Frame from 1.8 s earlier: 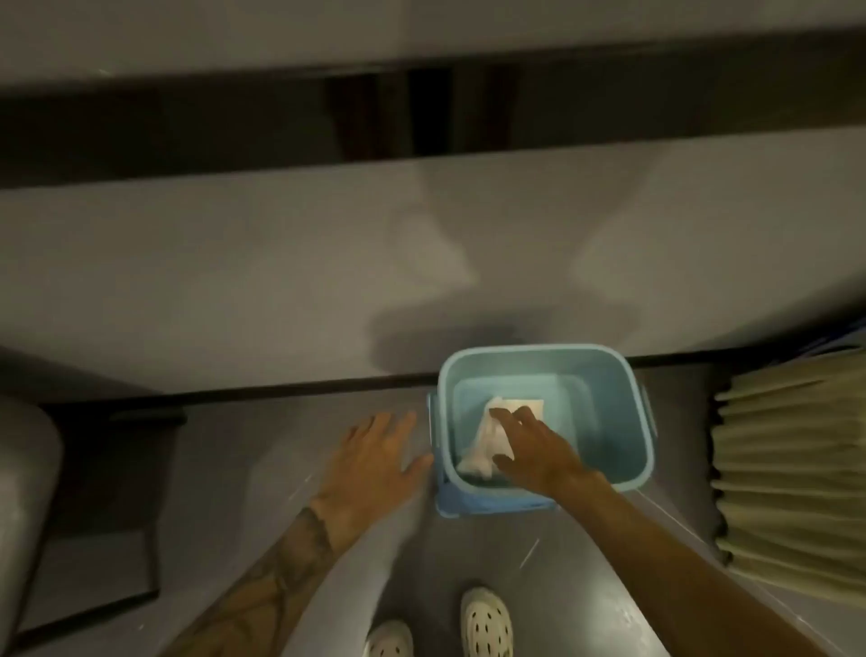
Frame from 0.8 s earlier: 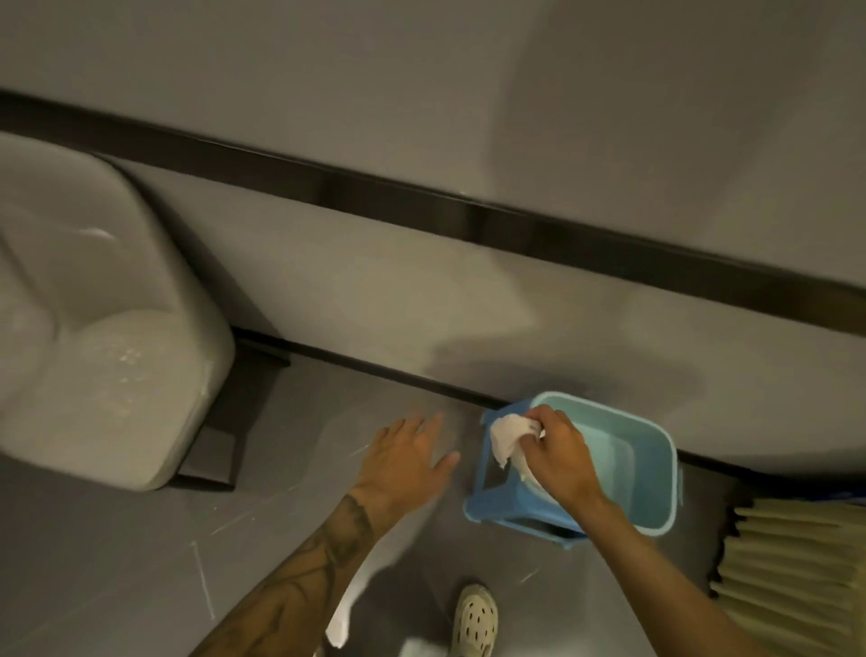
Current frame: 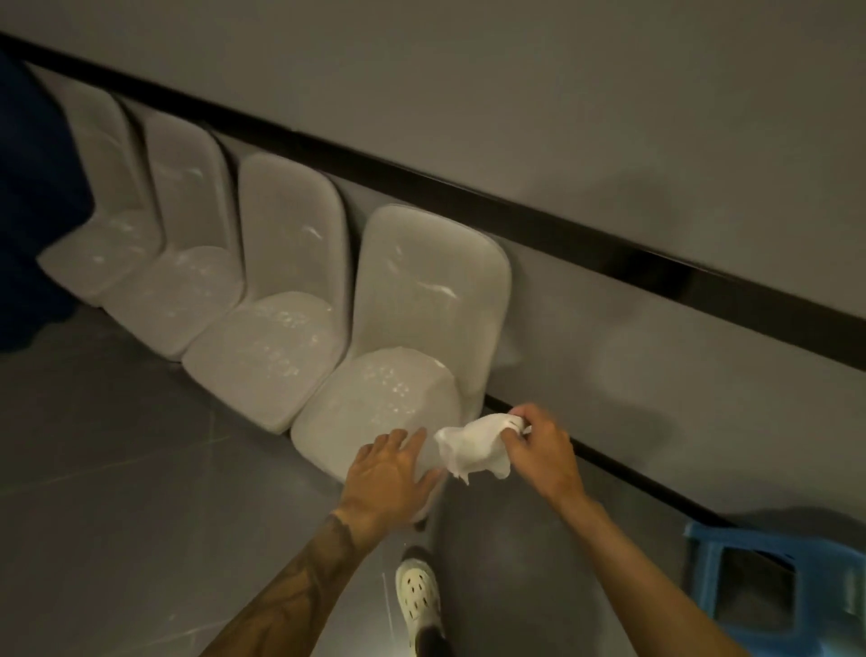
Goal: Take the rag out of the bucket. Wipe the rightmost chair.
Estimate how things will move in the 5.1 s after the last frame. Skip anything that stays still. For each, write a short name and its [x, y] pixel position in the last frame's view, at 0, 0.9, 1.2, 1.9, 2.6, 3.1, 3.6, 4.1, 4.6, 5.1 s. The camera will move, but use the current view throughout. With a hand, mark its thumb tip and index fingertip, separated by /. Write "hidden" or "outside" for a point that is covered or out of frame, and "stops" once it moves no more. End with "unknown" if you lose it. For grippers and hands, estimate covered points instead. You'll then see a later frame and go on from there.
white rag: [479, 446] [412, 403] [414, 405] [432, 400] [435, 397] [419, 393] [405, 391] [417, 382] [393, 378] [395, 375]
left hand: [441, 462]/[421, 422] [354, 416]/[357, 396] [347, 405]/[352, 390] [339, 384]/[346, 368] stops
right hand: [507, 433]/[506, 423] [411, 409]/[419, 415] [404, 401]/[423, 399] [432, 393]/[441, 396] [435, 391]/[446, 395] [415, 388]/[426, 389] [404, 386]/[412, 389] [418, 377]/[426, 380] [390, 373]/[399, 375] [394, 370]/[402, 373]

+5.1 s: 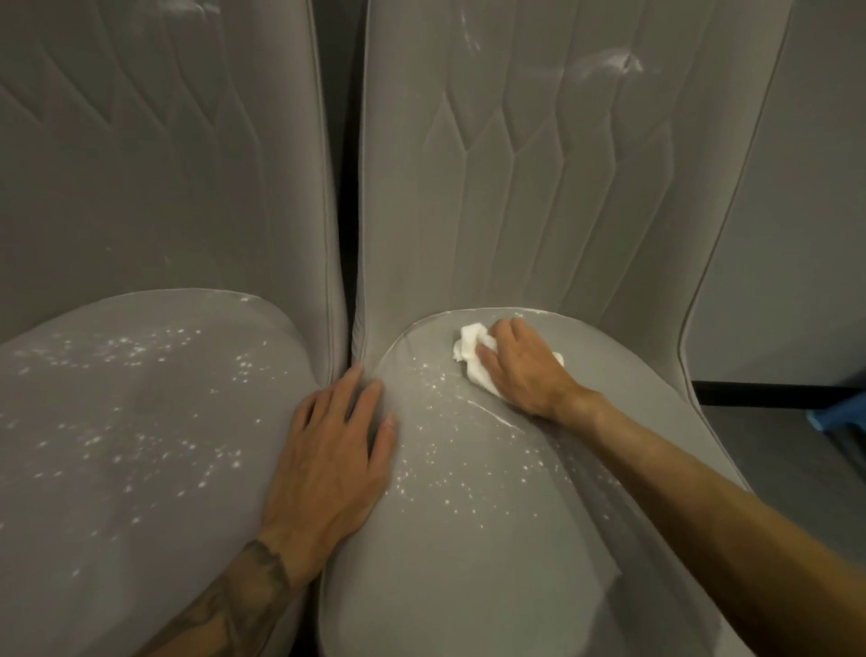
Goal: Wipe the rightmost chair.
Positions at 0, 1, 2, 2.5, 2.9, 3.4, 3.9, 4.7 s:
white rag: [487, 356] [415, 385] [549, 373] [564, 407] [587, 432] [608, 463] [668, 450] [613, 508]
left hand: [385, 419]/[373, 388] [370, 422]/[369, 392] [374, 422]/[369, 391] [375, 421]/[371, 391] [374, 421]/[369, 392] [375, 420]/[370, 391] [378, 421]/[372, 393] [377, 439]/[364, 415]
right hand: [485, 344]/[496, 347] [411, 375]/[422, 375] [548, 359]/[556, 360] [559, 403]/[571, 408] [586, 424]/[591, 426] [607, 453]/[615, 457] [670, 432]/[680, 437] [614, 493]/[621, 504]

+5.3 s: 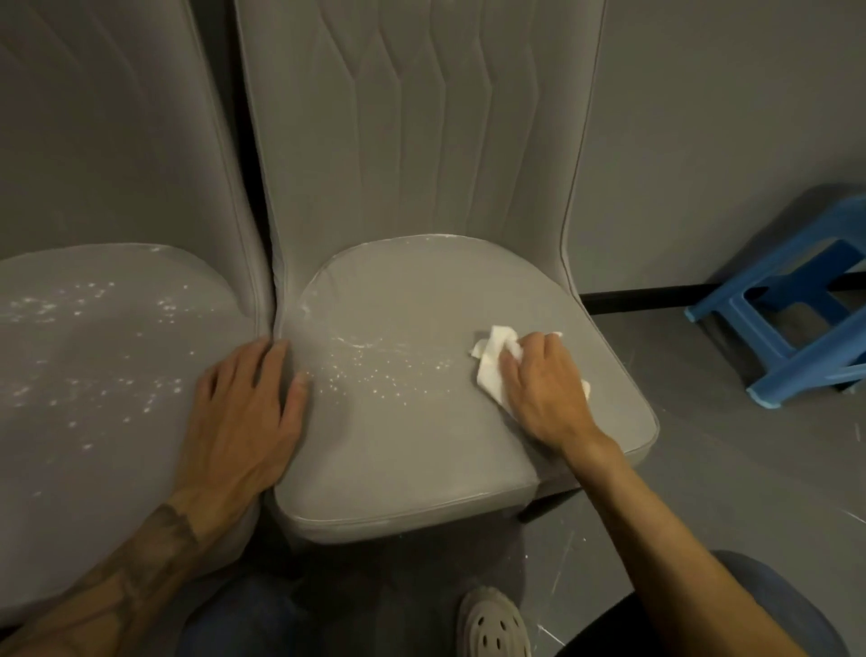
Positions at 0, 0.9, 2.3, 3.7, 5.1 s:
white rag: [510, 364] [426, 317] [325, 310] [319, 348] [316, 424]
left hand: [298, 378]/[277, 351] [294, 377]/[275, 353] [286, 378]/[270, 354] [254, 405]/[255, 384] [256, 412]/[253, 387]
right hand: [512, 348]/[520, 358] [426, 303]/[439, 304] [313, 298]/[326, 293] [307, 338]/[318, 333] [302, 412]/[315, 405]

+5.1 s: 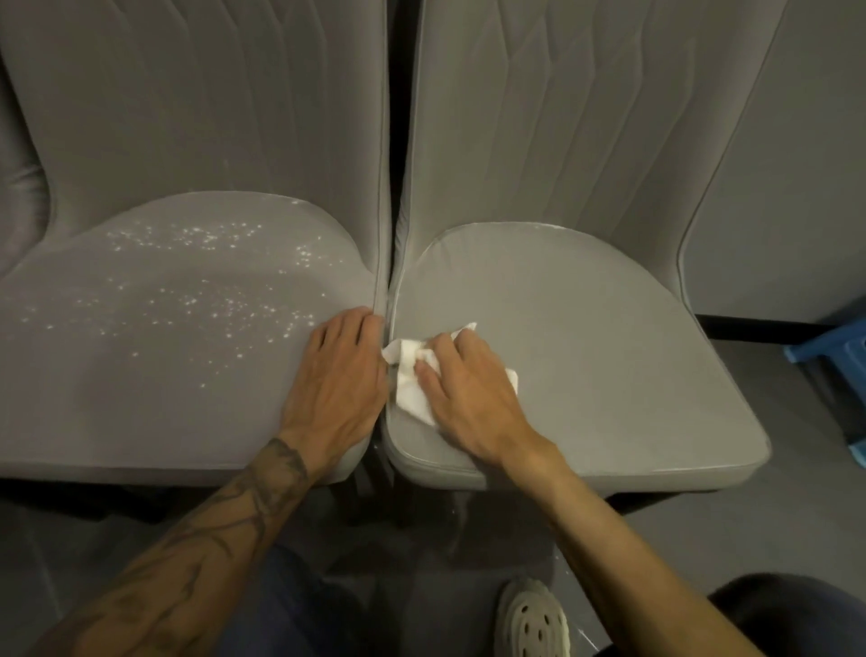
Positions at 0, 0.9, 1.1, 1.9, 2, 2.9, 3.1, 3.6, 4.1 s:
white rag: [430, 375] [447, 432] [437, 418] [444, 429] [451, 430] [517, 437] [645, 437] [699, 426] [640, 328]
left hand: [376, 355]/[374, 333] [377, 349]/[375, 339] [377, 353]/[371, 345] [390, 409]/[372, 382] [386, 406]/[371, 382] [387, 393]/[371, 378] [387, 397]/[370, 378] [387, 396]/[374, 375] [396, 374]/[382, 363]
right hand: [423, 361]/[429, 359] [445, 415]/[454, 418] [422, 404]/[438, 405] [429, 416]/[437, 421] [443, 422]/[447, 424] [516, 426]/[520, 425] [650, 426]/[657, 429] [707, 412]/[712, 422] [643, 309]/[658, 318]

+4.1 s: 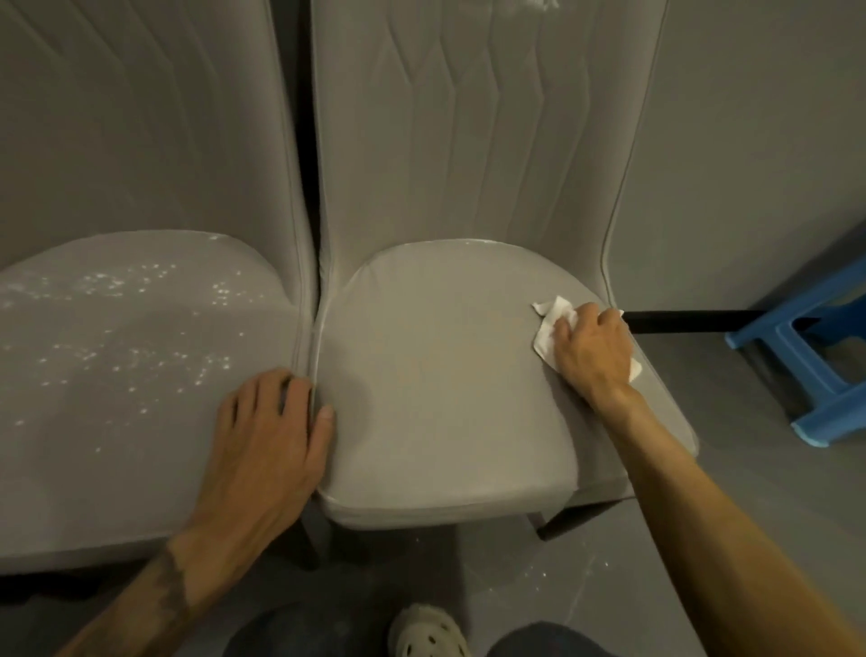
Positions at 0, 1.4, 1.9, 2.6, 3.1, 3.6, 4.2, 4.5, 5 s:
white rag: [568, 336] [501, 255] [471, 251] [450, 249] [393, 268] [392, 272] [409, 257] [395, 266] [407, 269]
left hand: [316, 412]/[303, 401] [333, 321]/[318, 311] [330, 320]/[319, 309] stops
right hand: [568, 317]/[585, 324] [499, 240]/[503, 248] [467, 236]/[469, 241] [448, 234]/[453, 240] [389, 265]/[384, 266] [377, 252]/[383, 273] [403, 245]/[397, 250] [391, 258]/[384, 260] [398, 263]/[400, 254]

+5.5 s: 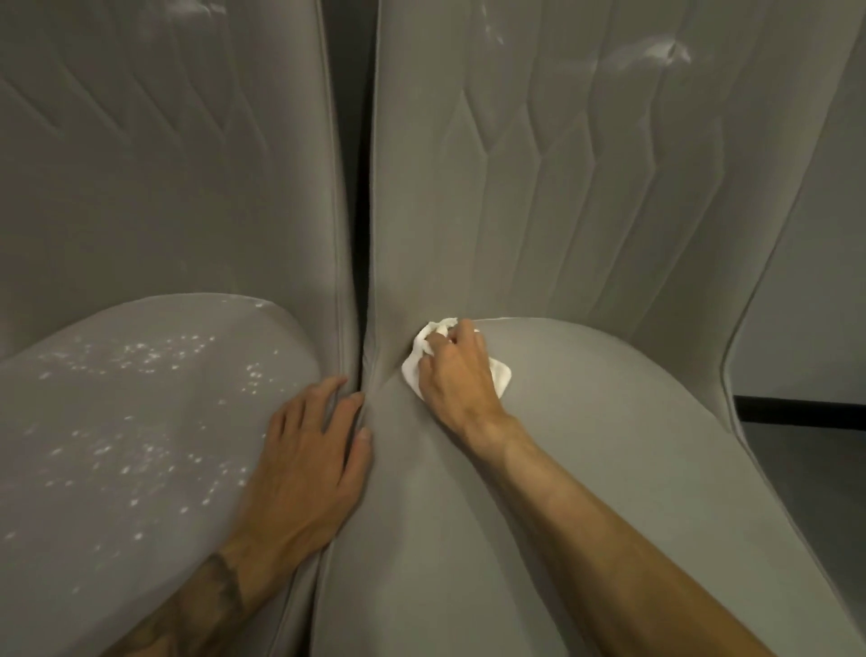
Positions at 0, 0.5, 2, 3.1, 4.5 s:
white rag: [441, 360] [430, 382] outside [677, 18] outside
left hand: [361, 431]/[353, 407] [369, 413]/[361, 394] [433, 110]/[421, 19] stops
right hand: [435, 354]/[431, 348] [429, 363]/[421, 365] outside outside outside

